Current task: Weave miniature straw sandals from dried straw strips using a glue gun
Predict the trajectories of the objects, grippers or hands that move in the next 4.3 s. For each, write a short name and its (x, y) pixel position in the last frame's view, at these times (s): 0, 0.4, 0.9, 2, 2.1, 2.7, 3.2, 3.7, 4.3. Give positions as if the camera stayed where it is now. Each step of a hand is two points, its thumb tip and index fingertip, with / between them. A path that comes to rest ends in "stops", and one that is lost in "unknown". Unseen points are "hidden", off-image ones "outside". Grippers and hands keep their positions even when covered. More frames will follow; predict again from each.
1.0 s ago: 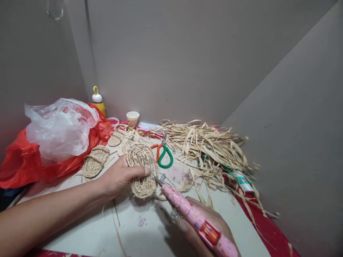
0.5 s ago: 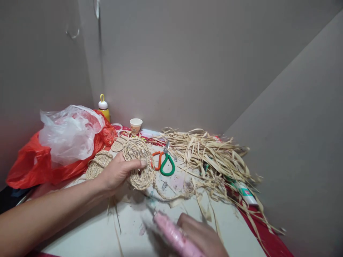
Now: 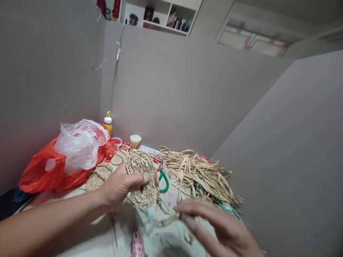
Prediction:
oval braided straw sandal sole: (141, 179) (143, 183) (143, 185) (143, 190) (144, 192) (144, 192) (143, 189) (144, 192) (155, 190)
left hand: (150, 180)/(146, 177) (152, 184)/(156, 175) (153, 186)/(154, 182) (158, 193)/(164, 185) (159, 194)/(165, 185) (158, 194)/(164, 183) (155, 192)/(157, 185) (153, 194)/(153, 188) (152, 230)/(160, 199)
right hand: (185, 205)/(176, 204) (159, 183)/(160, 190) (157, 183)/(159, 184) (158, 190)/(160, 193) (158, 191)/(160, 194) (156, 194)/(162, 189) (166, 178)/(166, 179) (163, 185)/(162, 186) (164, 185)/(168, 190)

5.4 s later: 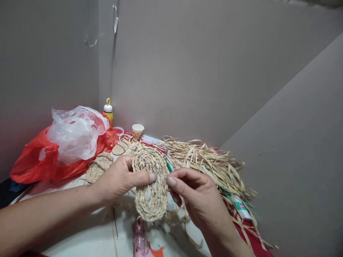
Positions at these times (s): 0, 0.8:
oval braided straw sandal sole: (150, 183) (150, 194)
left hand: (158, 180)/(156, 180) (163, 193)/(158, 187)
right hand: (167, 179)/(168, 183) (161, 188)/(170, 198)

